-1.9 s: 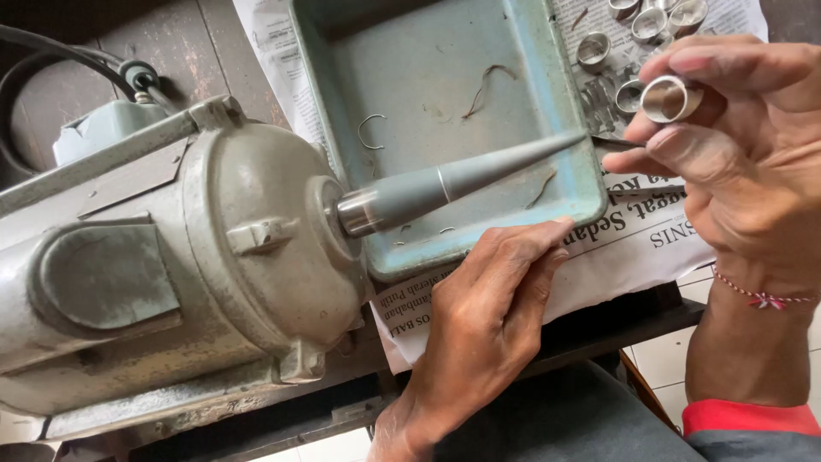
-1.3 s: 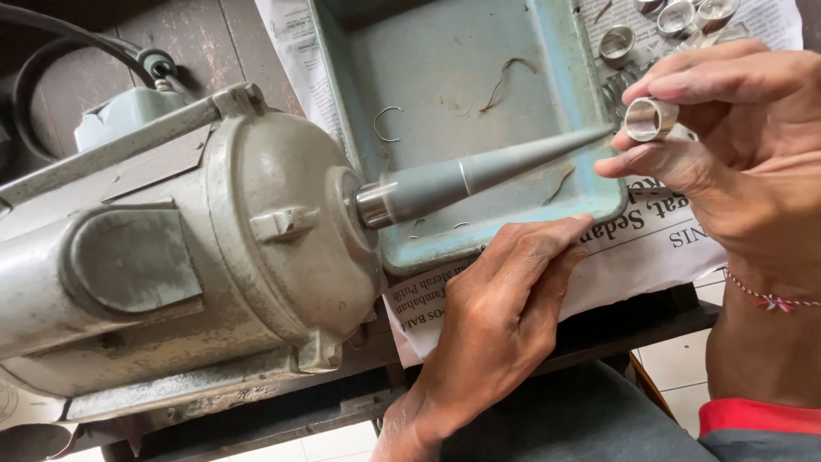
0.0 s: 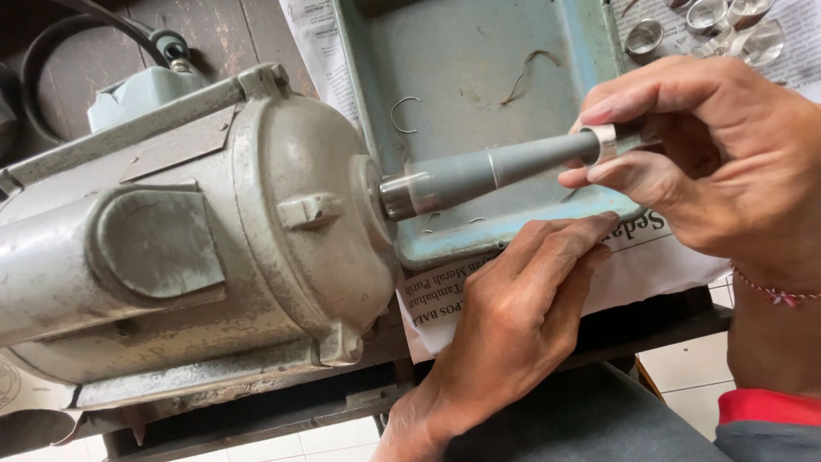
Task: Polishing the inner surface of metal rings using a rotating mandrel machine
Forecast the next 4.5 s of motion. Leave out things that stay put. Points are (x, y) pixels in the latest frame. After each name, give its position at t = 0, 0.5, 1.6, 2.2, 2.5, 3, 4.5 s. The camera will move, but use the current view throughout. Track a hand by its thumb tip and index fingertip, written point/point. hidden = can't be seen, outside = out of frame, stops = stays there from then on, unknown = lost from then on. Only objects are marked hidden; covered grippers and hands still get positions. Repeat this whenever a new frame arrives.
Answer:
silver ring with patterned face: (600, 144) (598, 147) (587, 146) (583, 147) (580, 148) stops
right hand: (586, 174)/(606, 117) (593, 157)/(573, 144) (569, 152)/(574, 130) (572, 151)/(575, 125) (575, 153)/(580, 120) (569, 161)/(579, 117) (566, 167)/(583, 112)

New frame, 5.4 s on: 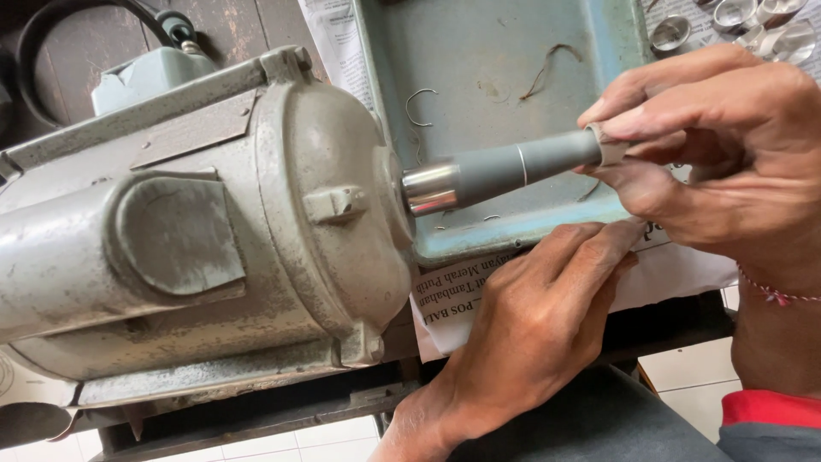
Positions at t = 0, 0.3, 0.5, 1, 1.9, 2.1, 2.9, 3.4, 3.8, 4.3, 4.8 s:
silver ring with patterned face: (605, 144) (605, 144) (607, 146) (669, 134) (738, 136) (721, 111) (729, 76) (723, 108) (682, 129) (625, 144) (621, 140)
left hand: (605, 259)/(637, 227) (610, 258)/(640, 225) (607, 258)/(641, 223) (617, 259)/(640, 225) (626, 257)/(647, 225) (628, 257)/(649, 225) (624, 258)/(647, 225) (617, 258)/(649, 225) (618, 260)/(644, 227) (612, 258)/(646, 225) (608, 254)/(643, 229)
right hand: (597, 165)/(610, 128) (601, 165)/(606, 135) (599, 166)/(602, 143) (638, 152)/(692, 124) (723, 164)/(771, 110) (683, 117)/(745, 83) (703, 80)/(814, 75) (686, 127)/(768, 84) (652, 153)/(714, 98) (609, 166)/(618, 128) (603, 155)/(629, 118)

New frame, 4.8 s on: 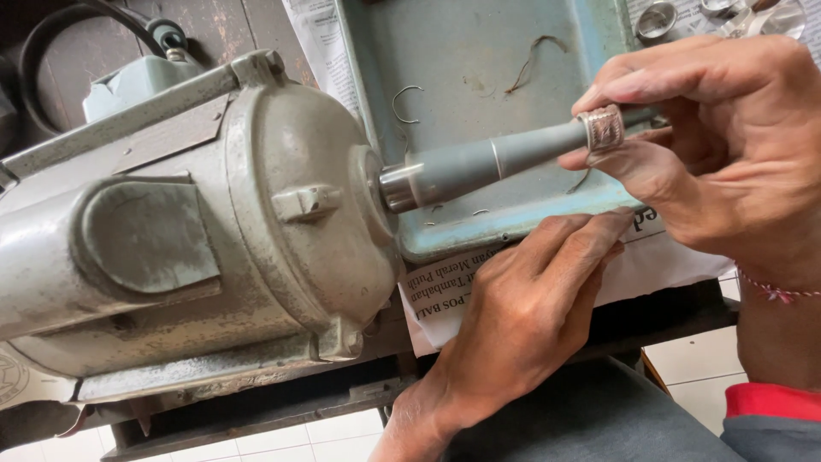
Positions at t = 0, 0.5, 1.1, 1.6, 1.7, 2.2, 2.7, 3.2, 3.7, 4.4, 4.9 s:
silver ring with patterned face: (602, 130) (600, 134) (597, 133) (598, 136) (595, 135) (626, 128) (715, 88) (724, 58) (700, 68) (685, 83) (685, 98)
right hand: (583, 146)/(609, 107) (585, 147)/(603, 122) (582, 135)/(594, 115) (574, 137)/(577, 134) (574, 133)/(574, 131) (609, 133)/(638, 100) (720, 100)/(751, 43) (675, 73)/(769, 26) (687, 67)/(727, 28) (674, 95)/(700, 95) (640, 129)/(762, 59)

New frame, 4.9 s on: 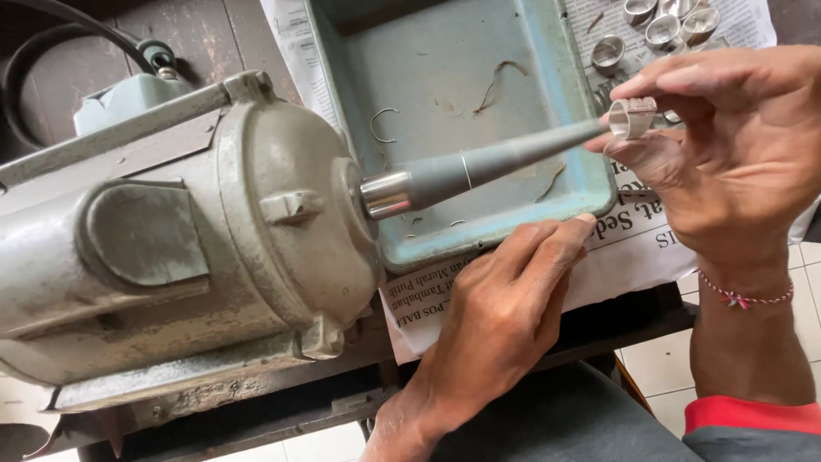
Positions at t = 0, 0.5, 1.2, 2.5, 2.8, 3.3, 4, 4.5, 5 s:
silver ring with patterned face: (631, 118) (576, 143) (554, 150) (560, 150) (561, 148) (571, 143) (559, 156) (550, 150) (550, 149)
right hand: (595, 145)/(690, 85) (574, 156)/(582, 116) (543, 153)/(562, 140) (547, 168)/(561, 129) (556, 166)/(569, 121) (572, 155)/(590, 111) (548, 154)/(563, 131) (539, 152)/(552, 126) (539, 154)/(545, 118)

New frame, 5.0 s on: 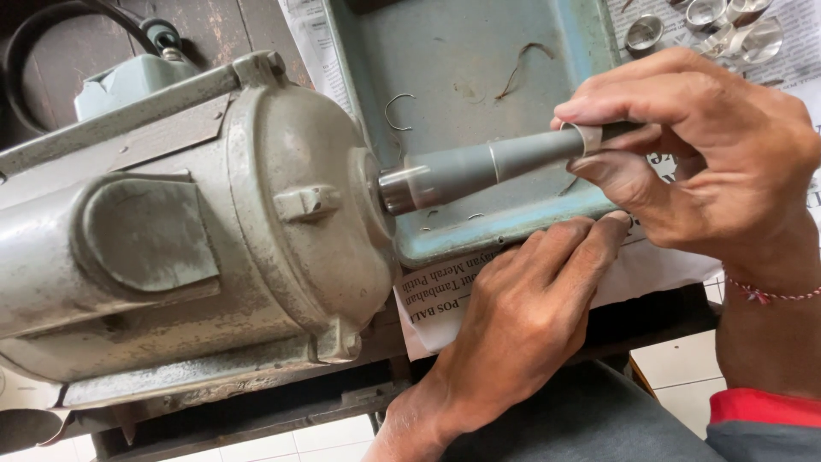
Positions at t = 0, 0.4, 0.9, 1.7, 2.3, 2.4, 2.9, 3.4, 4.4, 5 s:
silver ring with patterned face: (582, 140) (591, 145) (597, 142) (599, 145) (741, 117) (741, 114) (724, 90) (715, 85) (687, 95) (715, 122)
left hand: (576, 255)/(621, 222) (576, 248)/(621, 220) (572, 257)/(622, 220) (573, 252)/(621, 218) (582, 248)/(624, 217) (585, 247)/(624, 217) (585, 250)/(624, 217) (590, 247)/(628, 217) (595, 247)/(628, 217) (582, 251)/(624, 218)
right hand: (570, 145)/(578, 106) (580, 148)/(607, 116) (589, 151)/(607, 123) (585, 154)/(602, 134) (713, 137)/(796, 77) (713, 135)/(798, 76) (693, 85)/(756, 58) (691, 81)/(752, 59) (670, 93)/(693, 73) (702, 147)/(750, 92)

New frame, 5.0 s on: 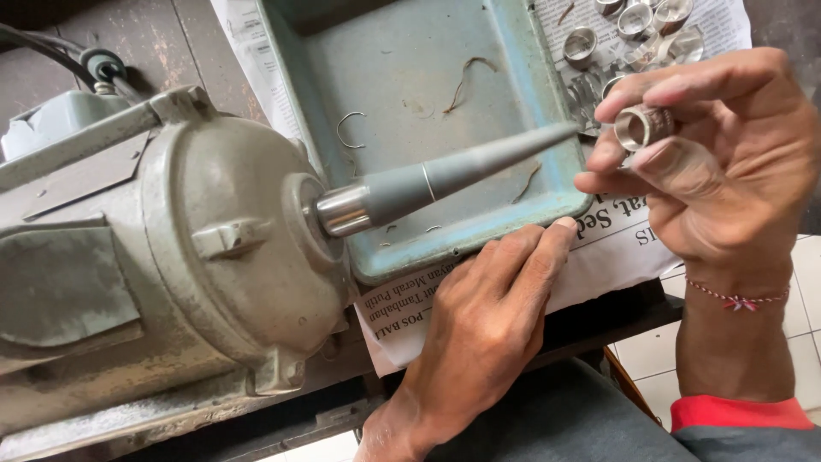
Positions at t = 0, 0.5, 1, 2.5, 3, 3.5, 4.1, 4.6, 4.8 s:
silver ring with patterned face: (643, 127) (651, 124) (616, 142) (525, 155) (522, 155) (509, 160) (500, 164) stops
right hand: (632, 152)/(672, 98) (692, 130)/(673, 93) (604, 171)/(653, 122) (522, 174)/(526, 129) (517, 177)/(520, 122) (507, 184)/(505, 127) (497, 181)/(493, 134) (490, 183)/(491, 129) (487, 184)/(488, 129)

